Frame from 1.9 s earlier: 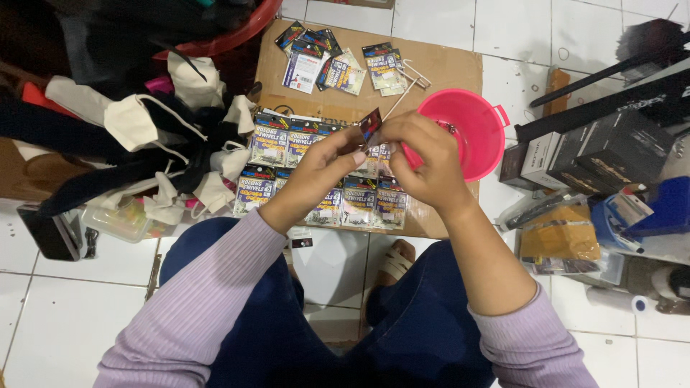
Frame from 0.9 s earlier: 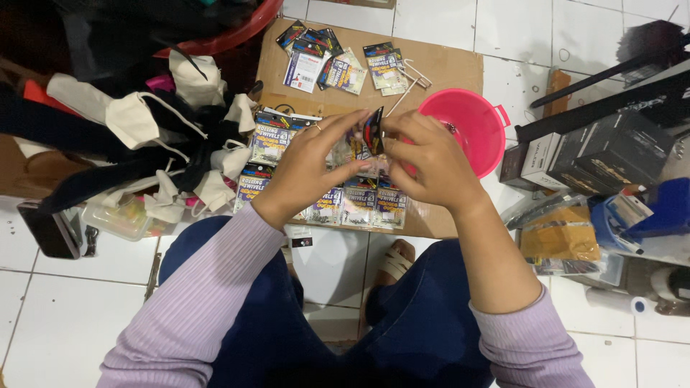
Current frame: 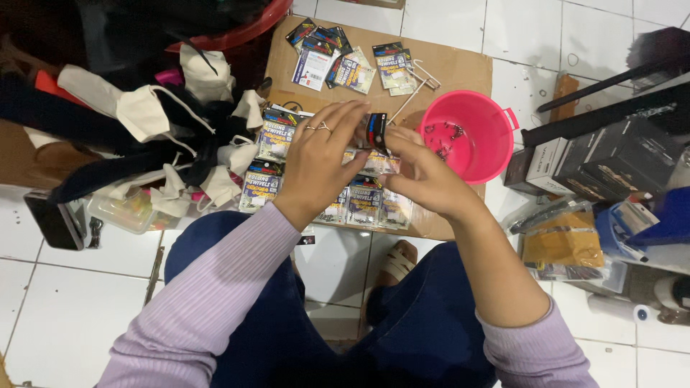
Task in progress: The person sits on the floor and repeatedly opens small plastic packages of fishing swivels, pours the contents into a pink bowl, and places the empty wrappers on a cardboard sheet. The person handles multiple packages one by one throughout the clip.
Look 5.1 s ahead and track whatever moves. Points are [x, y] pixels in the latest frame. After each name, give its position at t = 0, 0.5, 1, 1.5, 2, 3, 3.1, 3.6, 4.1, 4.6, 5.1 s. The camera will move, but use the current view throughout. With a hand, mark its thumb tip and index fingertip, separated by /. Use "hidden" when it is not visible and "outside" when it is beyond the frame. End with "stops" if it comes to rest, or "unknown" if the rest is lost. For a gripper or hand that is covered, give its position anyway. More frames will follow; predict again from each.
small clear swivel packet with dark header: [372, 134] [365, 138] [361, 132] [359, 132] [359, 130] [360, 130] [359, 130] [362, 133] [365, 137] [366, 141] [368, 142]
left hand: [363, 153]/[368, 107] [374, 154]/[372, 117] [385, 155]/[378, 121] [386, 156]/[377, 123] [386, 156]/[376, 126] [384, 156]/[375, 126] [383, 156]/[375, 124] [386, 158]/[376, 127] [387, 162]/[377, 128] stops
right hand: [384, 182]/[369, 143] [390, 160]/[371, 133] [445, 143]/[452, 122] [431, 159]/[445, 125] [449, 169]/[448, 151] [450, 136]/[452, 124] [442, 142]/[445, 128] [450, 137]/[448, 134] [446, 116]/[446, 109] [384, 140]/[387, 137] [404, 121]/[406, 120]

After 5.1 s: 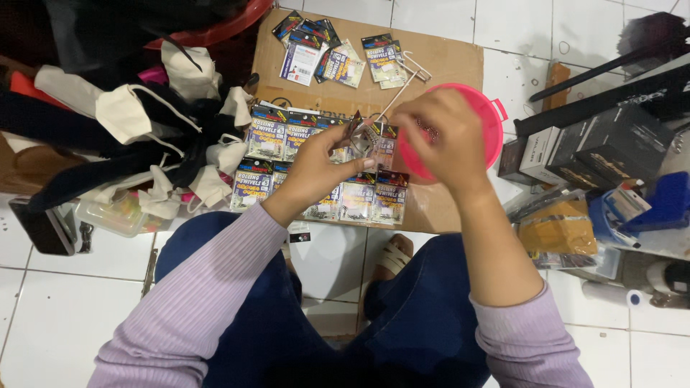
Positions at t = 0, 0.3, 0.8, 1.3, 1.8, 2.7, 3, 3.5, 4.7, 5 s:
right hand: [395, 115]/[396, 114] [464, 93]/[456, 93] [427, 147]/[440, 140] [436, 135]/[439, 132] [438, 118]/[441, 112] [370, 135]/[371, 132] [417, 104]/[418, 97] [440, 136]/[440, 136] [432, 107]/[438, 102] [373, 135]/[376, 129]

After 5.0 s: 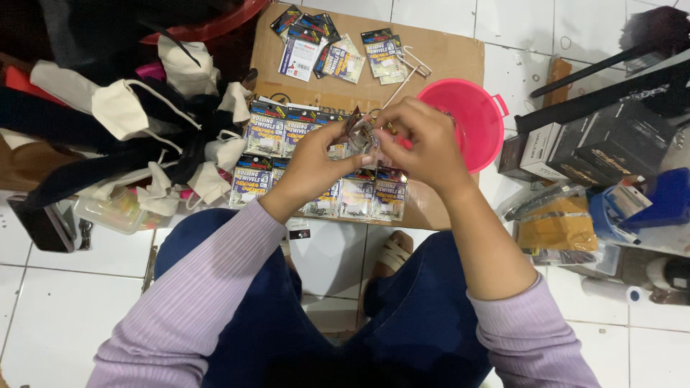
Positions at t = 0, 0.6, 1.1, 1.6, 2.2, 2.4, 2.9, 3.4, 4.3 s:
right hand: [373, 131]/[376, 125] [368, 130]/[367, 128] [379, 127]/[378, 122] [434, 119]/[432, 111] [412, 137]/[417, 131] [419, 132]/[418, 133] [418, 132]/[420, 132] [435, 115]/[433, 104] [375, 134]/[374, 126]

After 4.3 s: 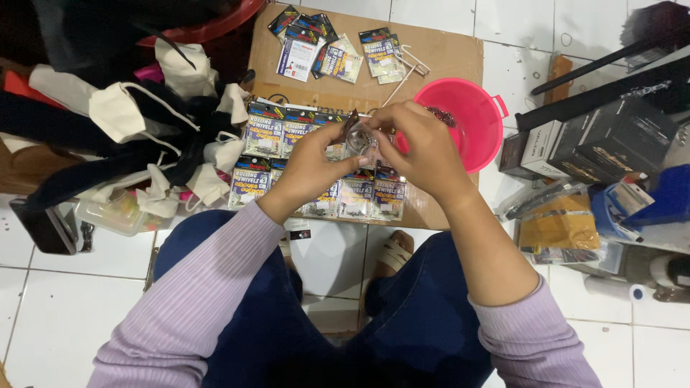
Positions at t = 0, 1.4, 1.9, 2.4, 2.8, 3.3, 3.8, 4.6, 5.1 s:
left hand: [368, 159]/[363, 125] [365, 162]/[366, 118] [368, 159]/[360, 126] [369, 159]/[360, 126] [367, 158]/[357, 125] [366, 158]/[351, 116] [368, 159]/[358, 118] [365, 163]/[354, 121] [364, 160]/[351, 120]
right hand: [372, 133]/[371, 125] [450, 87]/[443, 86] [429, 134]/[434, 127] [436, 120]/[436, 122] [435, 115]/[438, 108] [418, 106]/[417, 104] [374, 137]/[376, 133] [436, 129]/[433, 128] [429, 133]/[429, 130]

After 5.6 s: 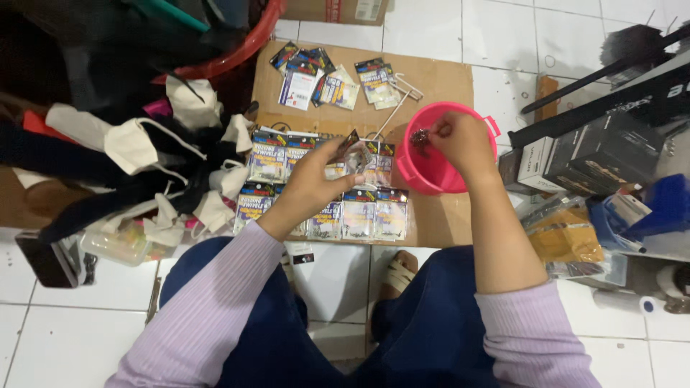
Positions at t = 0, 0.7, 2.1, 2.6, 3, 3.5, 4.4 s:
right hand: [434, 139]/[435, 132] [375, 150]/[376, 144] [421, 155]/[422, 146] [425, 144]/[421, 140] [427, 140]/[427, 137] [421, 131]/[429, 124] [373, 151]/[371, 147]

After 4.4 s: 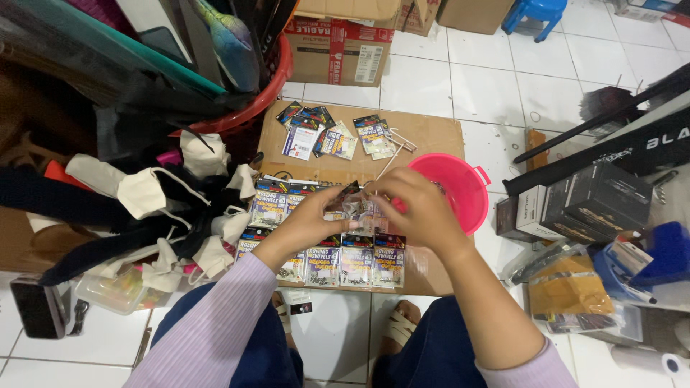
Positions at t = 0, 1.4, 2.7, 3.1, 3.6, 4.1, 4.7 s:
left hand: [365, 224]/[363, 189] [362, 223]/[361, 189] [364, 221]/[361, 187] [358, 217]/[353, 184] [355, 218]/[349, 187] [356, 217]/[350, 187] [363, 221]/[357, 188]
right hand: [371, 198]/[369, 194] [431, 190]/[423, 187] [371, 200]/[364, 183] [427, 175]/[428, 163] [417, 199]/[417, 195] [427, 184]/[427, 181] [379, 193]/[375, 186]

